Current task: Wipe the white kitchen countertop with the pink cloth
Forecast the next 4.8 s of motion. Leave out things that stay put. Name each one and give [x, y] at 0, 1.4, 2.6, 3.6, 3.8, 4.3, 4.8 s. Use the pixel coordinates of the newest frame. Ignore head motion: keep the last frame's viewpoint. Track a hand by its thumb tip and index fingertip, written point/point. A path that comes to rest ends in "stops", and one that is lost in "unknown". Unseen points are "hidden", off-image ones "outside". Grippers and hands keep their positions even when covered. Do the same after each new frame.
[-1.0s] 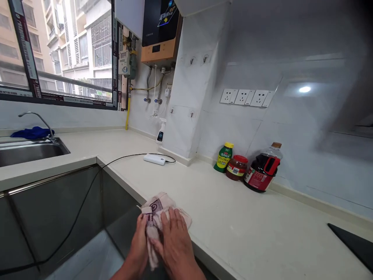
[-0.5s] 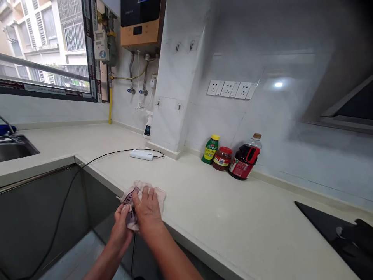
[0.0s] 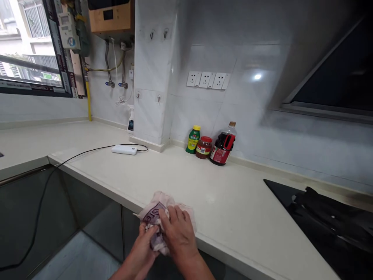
pink cloth with purple label: [161, 219] [173, 227] outside [239, 260] [209, 243] [173, 222] [194, 238]
right hand: [163, 221]/[161, 210] [175, 226]/[173, 215] outside/[292, 273] [241, 264]/[240, 244] [214, 244]/[212, 229] [179, 234]/[172, 213] [264, 244]/[262, 235]

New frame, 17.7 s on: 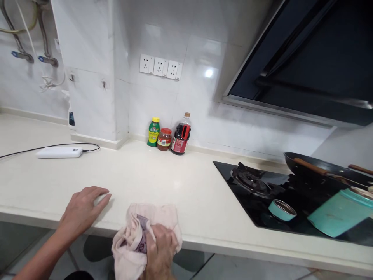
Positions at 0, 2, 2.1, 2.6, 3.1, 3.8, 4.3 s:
pink cloth with purple label: [145, 236] [205, 209] [195, 203] [206, 189] [201, 190] [194, 192] [157, 211]
right hand: [138, 253]/[143, 233] [211, 200]/[203, 195] [207, 194]/[201, 193] [219, 167]/[218, 162] unknown

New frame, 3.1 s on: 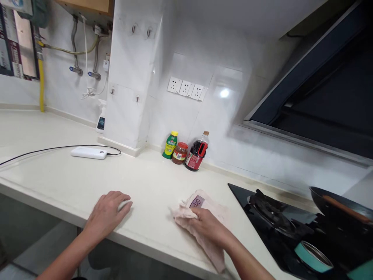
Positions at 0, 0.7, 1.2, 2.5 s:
pink cloth with purple label: [219, 212] [211, 212] [175, 226] outside

